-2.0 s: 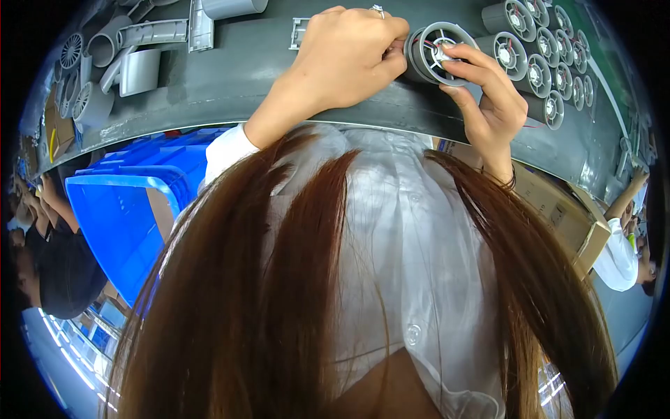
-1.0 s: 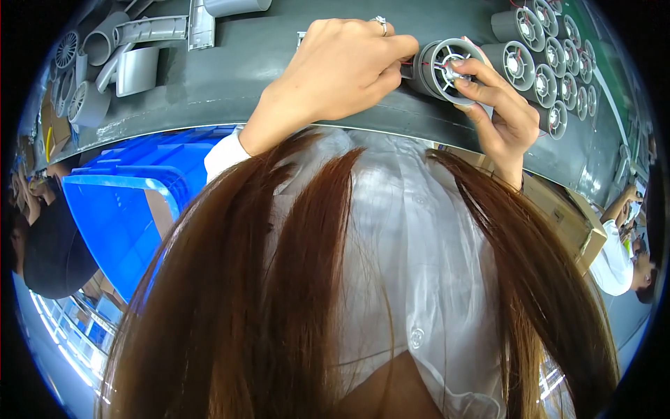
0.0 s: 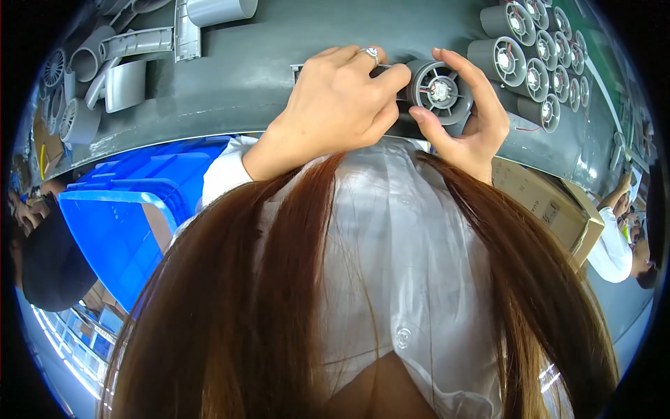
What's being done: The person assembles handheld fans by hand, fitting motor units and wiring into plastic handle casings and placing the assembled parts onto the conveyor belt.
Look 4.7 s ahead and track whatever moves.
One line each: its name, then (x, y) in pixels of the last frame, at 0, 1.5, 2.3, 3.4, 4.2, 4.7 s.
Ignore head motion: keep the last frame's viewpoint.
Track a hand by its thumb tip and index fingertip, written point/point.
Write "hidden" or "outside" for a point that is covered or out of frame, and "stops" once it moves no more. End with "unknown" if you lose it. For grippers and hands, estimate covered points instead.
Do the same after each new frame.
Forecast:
gray fan motor unit with wires: (439, 91) (452, 103) (434, 68) (425, 53) (427, 57) (437, 78)
gray fan casing with handle: (404, 84) (410, 90) (395, 62) (390, 52) (388, 58) (378, 62)
left hand: (387, 94)/(395, 83) (374, 94)/(389, 85) (364, 63)/(367, 59) (365, 62)/(373, 56) (372, 76)/(370, 44) (349, 185)/(405, 21)
right hand: (413, 104)/(441, 55) (420, 113)/(466, 59) (403, 86)/(447, 29) (400, 74)/(427, 20) (409, 84)/(430, 21) (406, 119)/(433, 37)

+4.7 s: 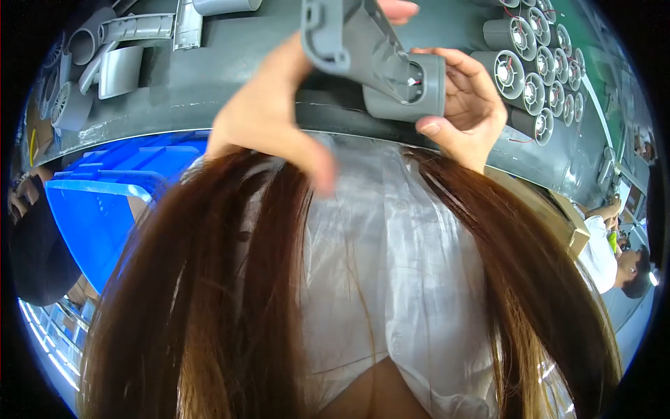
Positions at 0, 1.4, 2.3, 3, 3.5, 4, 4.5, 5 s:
gray fan motor unit with wires: (439, 86) (420, 144) (444, 100) (451, 89) (448, 85) (449, 84) (463, 86) (454, 79)
gray fan casing with handle: (382, 65) (345, 136) (388, 62) (416, 74) (415, 76) (417, 82) stops
left hand: (345, 189)/(414, 26) (388, 164)/(410, 106) (372, 93)/(395, 90) (392, 71)/(407, 57) (388, 64)/(404, 39) (392, 76)/(399, 44) (412, 81)/(405, 63) (383, 81)/(386, 67)
right hand: (405, 125)/(437, 45) (383, 170)/(432, 117) (411, 109)/(468, 70) (420, 99)/(471, 60) (419, 98)/(468, 55) (426, 98)/(470, 53) (437, 96)/(478, 55) (428, 96)/(462, 45)

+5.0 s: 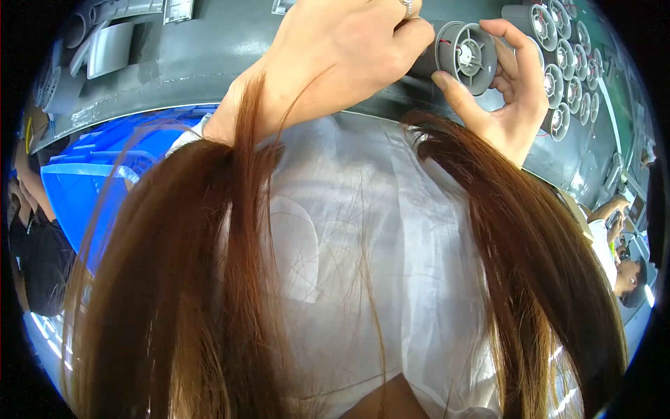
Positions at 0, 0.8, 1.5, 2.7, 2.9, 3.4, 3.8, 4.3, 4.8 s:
gray fan motor unit with wires: (467, 58) (442, 50) (446, 53) (444, 54) (451, 56) (441, 55) (433, 48) (504, 75) (550, 71)
gray fan casing with handle: (426, 58) (391, 47) (396, 44) (402, 47) (406, 48) (395, 46) (386, 42) (425, 50) (434, 35)
left hand: (389, 54)/(393, 38) (374, 31)/(372, 22) (376, 38)/(370, 28) (365, 34)/(361, 18) (361, 46)/(367, 22) (350, 50)/(350, 33) (342, 47)/(342, 45) (333, 40)/(336, 38) (331, 9)/(323, 14)
right hand: (438, 74)/(477, 22) (412, 66)/(446, 11) (399, 63)/(441, 8) (405, 69)/(441, 13) (410, 71)/(447, 13) (410, 74)/(436, 9) (400, 80)/(425, 15) (395, 72)/(426, 12) (421, 67)/(442, 19)

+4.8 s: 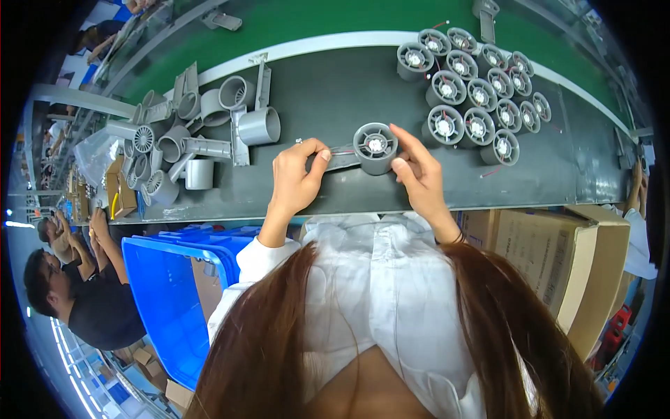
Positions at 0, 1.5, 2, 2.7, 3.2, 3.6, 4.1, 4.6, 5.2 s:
gray fan motor unit with wires: (375, 142) outside stops
gray fan casing with handle: (351, 155) outside stops
gray fan casing with handle: (259, 116) (259, 116) (331, 135) (355, 123) (324, 103) (350, 106) stops
gray fan casing with fitted motor: (487, 15) (487, 15) (487, 15) (487, 15) (487, 15) (487, 15) outside outside (281, 7)
left hand: (325, 151)/(323, 155) (285, 144)/(252, 116) (289, 126)/(314, 126) (346, 133)/(367, 139) (310, 106)/(334, 121) (344, 123)/(333, 95) (297, 13)/(265, 10) (274, 29)/(267, 22) (284, 18)/(285, 12)
right hand: (387, 170)/(388, 131) (388, 174)/(383, 155) (377, 165)/(390, 119) (357, 162)/(345, 143) (414, 155)/(416, 136) (422, 152)/(435, 129) (418, 152)/(434, 128) (421, 152)/(435, 133) (425, 151)/(436, 133)

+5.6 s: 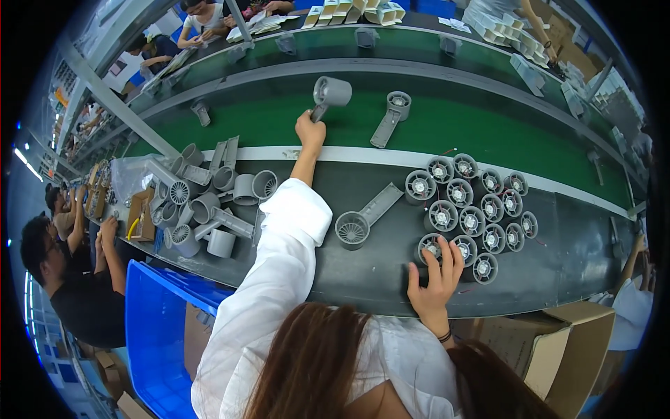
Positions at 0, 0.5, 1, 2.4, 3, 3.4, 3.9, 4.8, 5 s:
gray fan casing with handle: (362, 220) (362, 220) (362, 220) (368, 251) (382, 260) (370, 259) (368, 255) (372, 267) (370, 270)
gray fan casing with fitted motor: (329, 97) (301, 100) (287, 104) (284, 125) stops
gray fan motor unit with wires: (430, 249) (430, 249) (430, 249) (430, 249) (425, 253) (415, 268) (431, 259) (450, 262) (445, 260)
left hand: (317, 120)/(317, 115) (332, 118)/(316, 104) (311, 123)/(299, 119) (358, 242)/(372, 228) (357, 254)/(358, 248) (350, 251)/(354, 244) (350, 267)/(360, 244) (352, 269)/(366, 249) (351, 271)/(364, 255)
right hand: (415, 266)/(426, 252) (416, 265)/(427, 252) (417, 263)/(428, 248) (419, 260)/(430, 244) (422, 264)/(428, 251) (409, 289)/(427, 259) (424, 276)/(453, 239) (432, 280)/(463, 250) (430, 279)/(459, 250)

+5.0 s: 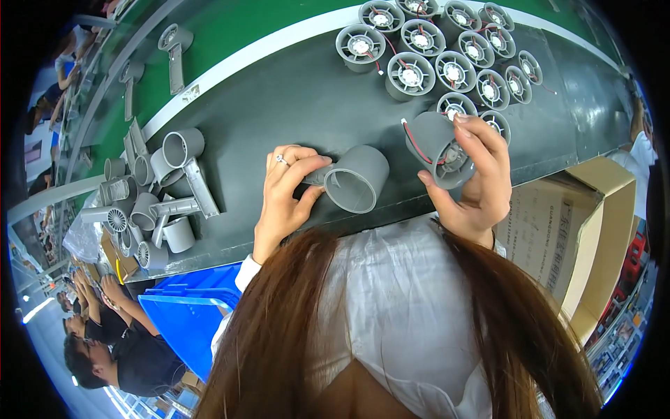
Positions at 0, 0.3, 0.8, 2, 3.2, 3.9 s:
gray fan casing with handle: (341, 178) (352, 183) (356, 201) (337, 167) stops
gray fan motor unit with wires: (442, 151) (418, 147) (373, 136) (393, 205) (389, 216) (398, 221)
left hand: (321, 186)/(325, 162) (326, 187)/(330, 173) (333, 201)/(339, 196) (352, 218)/(342, 180) (328, 225)/(327, 248) (344, 233)/(341, 253)
right hand: (425, 168)/(457, 122) (397, 166)/(423, 122) (357, 157)/(355, 116) (379, 236)/(375, 171) (374, 245)/(380, 222) (378, 243)/(390, 219)

